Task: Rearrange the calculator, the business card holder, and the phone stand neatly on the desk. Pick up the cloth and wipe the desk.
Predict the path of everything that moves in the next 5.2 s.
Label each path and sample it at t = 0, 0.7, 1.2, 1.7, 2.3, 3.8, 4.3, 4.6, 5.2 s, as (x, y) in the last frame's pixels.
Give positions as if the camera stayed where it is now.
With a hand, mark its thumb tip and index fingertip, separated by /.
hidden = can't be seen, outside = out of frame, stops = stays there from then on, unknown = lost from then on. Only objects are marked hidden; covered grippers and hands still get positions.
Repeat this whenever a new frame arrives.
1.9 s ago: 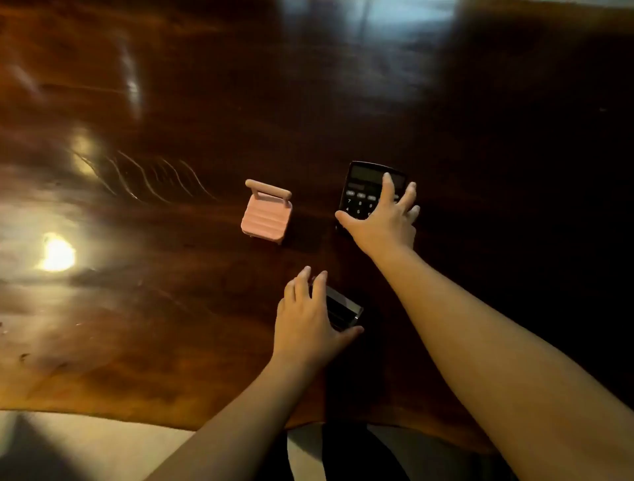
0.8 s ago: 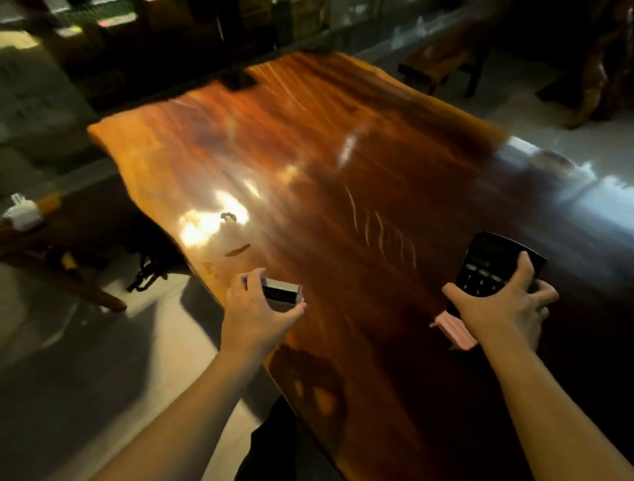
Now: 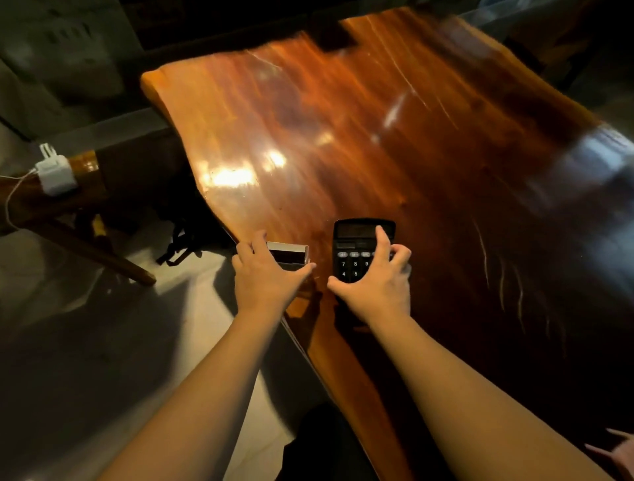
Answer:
black calculator: (364, 256) (354, 270) stops
pink chair-shaped phone stand: (622, 454) (622, 454) (622, 454) (622, 454) (619, 426) (431, 275) stops
left hand: (315, 259)/(263, 230) (330, 283)/(288, 245) (551, 409)/(530, 338) (611, 464)/(596, 383) (528, 415)/(512, 344) (396, 367)/(374, 297) (493, 396)/(479, 316) outside unknown
right hand: (327, 279)/(380, 229) (360, 296)/(406, 260) (607, 403)/outside (610, 479)/outside (602, 455)/outside (423, 305)/(449, 232) (528, 395)/(563, 349) outside unknown

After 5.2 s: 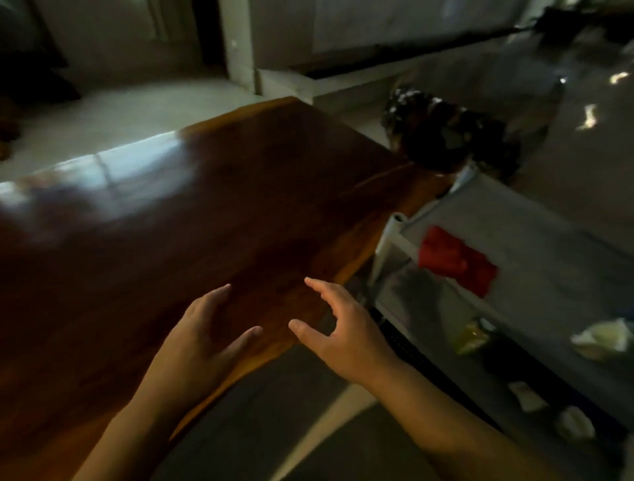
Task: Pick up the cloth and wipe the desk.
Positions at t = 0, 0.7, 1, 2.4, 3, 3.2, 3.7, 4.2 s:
red cloth: (457, 261) (457, 261) (457, 261) (470, 231) (359, 287) (309, 315) (186, 372) (170, 330)
left hand: (257, 336)/(231, 279) (474, 260)/(463, 238) (452, 230)/(443, 225) (467, 217)/(465, 210) (350, 266)/(346, 262) (295, 301)/(289, 297) (161, 370)/(156, 358) (131, 333)/(115, 318)
right hand: (292, 323)/(305, 274) (522, 280)/(528, 270) (513, 250)/(517, 250) (478, 227)/(472, 225) (360, 274)/(364, 267) (314, 303)/(313, 296) (203, 346)/(190, 346) (179, 301)/(175, 293)

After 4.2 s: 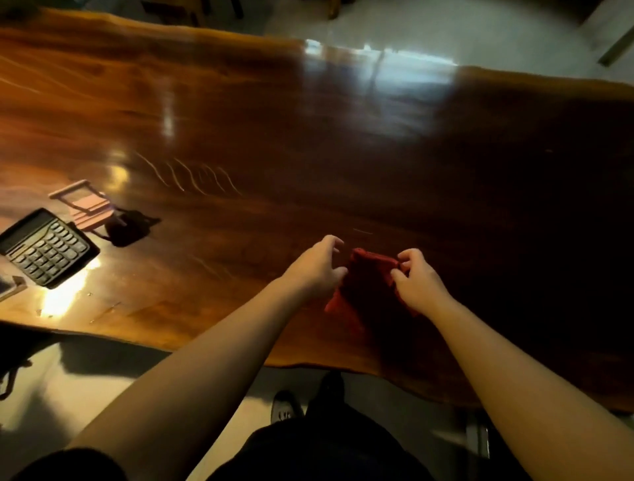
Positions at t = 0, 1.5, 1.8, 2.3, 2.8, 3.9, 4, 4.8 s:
red cloth: (369, 288) (310, 258) (276, 261) (287, 304) (375, 311) (273, 305) (278, 309) (368, 298)
left hand: (347, 269)/(344, 243) (215, 334)/(165, 302) (213, 337)/(158, 304) (232, 341)/(184, 300) (253, 341)/(214, 294) (227, 346)/(185, 310) (236, 342)/(197, 303) (257, 326)/(226, 285)
right hand: (392, 269)/(394, 257) (275, 266)/(284, 236) (237, 270)/(248, 238) (247, 324)/(255, 282) (336, 319)/(350, 282) (226, 326)/(238, 281) (232, 337)/(239, 291) (338, 295)/(350, 272)

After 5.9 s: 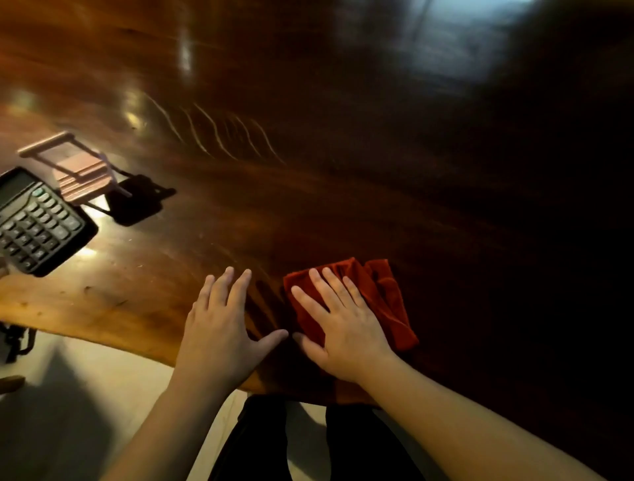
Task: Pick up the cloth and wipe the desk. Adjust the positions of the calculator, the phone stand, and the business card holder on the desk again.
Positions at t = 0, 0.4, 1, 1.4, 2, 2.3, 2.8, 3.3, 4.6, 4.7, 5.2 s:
black calculator: (32, 220) (32, 220) (32, 220) (32, 220) (32, 220) (32, 220) (37, 219) (44, 218) (367, 159) (386, 166) (420, 192)
pink chair-shaped phone stand: (77, 172) (77, 172) (77, 172) (77, 172) (77, 172) (77, 172) (77, 170) (101, 167) (471, 189) (486, 194) (492, 216)
red cloth: (349, 309) (442, 343) (393, 279) (345, 285) (342, 303) stops
left hand: (292, 328)/(248, 266) (333, 327)/(295, 258) (337, 348)/(289, 264) (301, 348)/(258, 269) (199, 309)/(126, 275) (80, 271)/outside (58, 212)/outside (78, 206)/outside (411, 191)/(368, 127) (429, 198)/(391, 135) (459, 223)/(434, 163)
right hand: (299, 334)/(297, 283) (390, 344)/(402, 297) (331, 282)/(346, 234) (286, 316)/(281, 261) (272, 304)/(275, 280) (187, 251)/(195, 225) (42, 199)/(58, 161) (70, 194)/(82, 163) (440, 188)/(475, 179) (455, 194)/(489, 186) (463, 218)/(497, 208)

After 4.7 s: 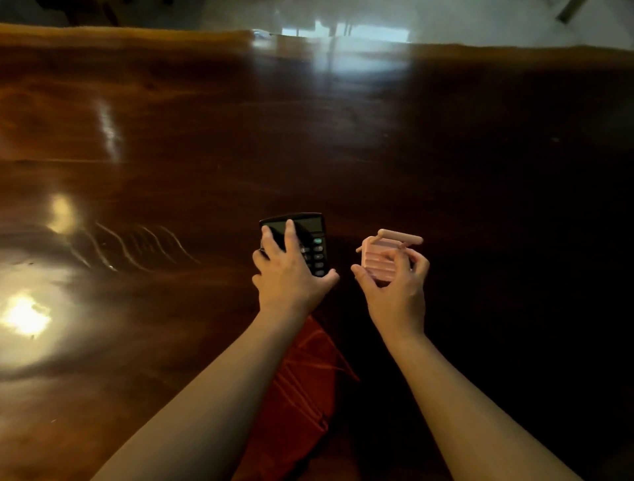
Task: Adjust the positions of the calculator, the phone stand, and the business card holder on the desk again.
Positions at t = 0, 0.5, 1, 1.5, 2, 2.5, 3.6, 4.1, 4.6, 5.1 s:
black calculator: (294, 248) (334, 261) (335, 264) (335, 269) stops
clear business card holder: outside outside outside outside outside outside (125, 305) (256, 266) (276, 265) (268, 273)
pink chair-shaped phone stand: (385, 256) (399, 270) stops
left hand: (337, 273)/(289, 224) (372, 284)/(336, 236) (375, 288)/(330, 239) (283, 329)/(224, 281) outside outside (140, 311)/(96, 285) (285, 273)/(242, 239) (309, 273)/(264, 242) (276, 272)/(237, 251)
right hand: (357, 267)/(384, 252) (372, 282)/(399, 265) (372, 293)/(398, 271) (316, 351)/(321, 307) (22, 433)/(33, 366) outside (170, 357)/(193, 301) (300, 355)/(316, 306) (320, 355)/(332, 310) (310, 357)/(322, 312)

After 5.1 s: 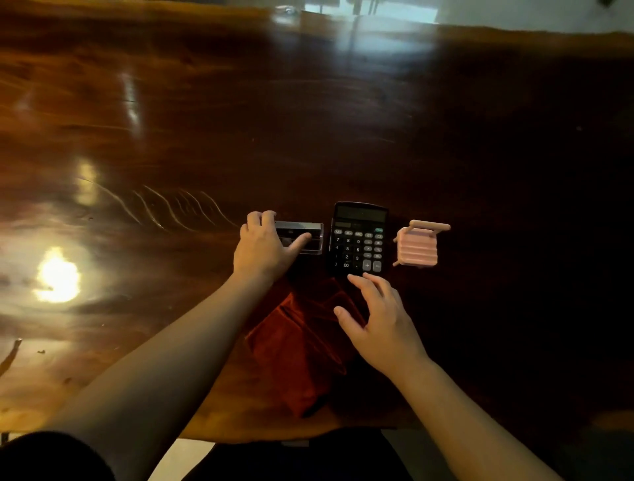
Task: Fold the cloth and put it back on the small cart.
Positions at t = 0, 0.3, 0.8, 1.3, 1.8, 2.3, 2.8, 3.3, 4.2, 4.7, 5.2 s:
red cloth: (307, 344) (307, 344) (298, 342) (305, 338) (310, 339) (322, 331) (327, 331) (330, 324) outside outside outside
left hand: (309, 235)/(273, 216) (275, 285)/(255, 260) (269, 344)/(255, 322) (274, 336)/(265, 326) (276, 338)/(267, 319) (288, 329)/(273, 310) (297, 324)/(288, 329) (293, 314)/(295, 311) outside outside outside
right hand: (339, 307)/(350, 271) (331, 309)/(345, 272) (322, 327)/(331, 309) (305, 348)/(314, 335) (311, 343)/(312, 336) (357, 308)/(358, 308) (343, 316)/(350, 320) (352, 320)/(349, 306) outside outside outside

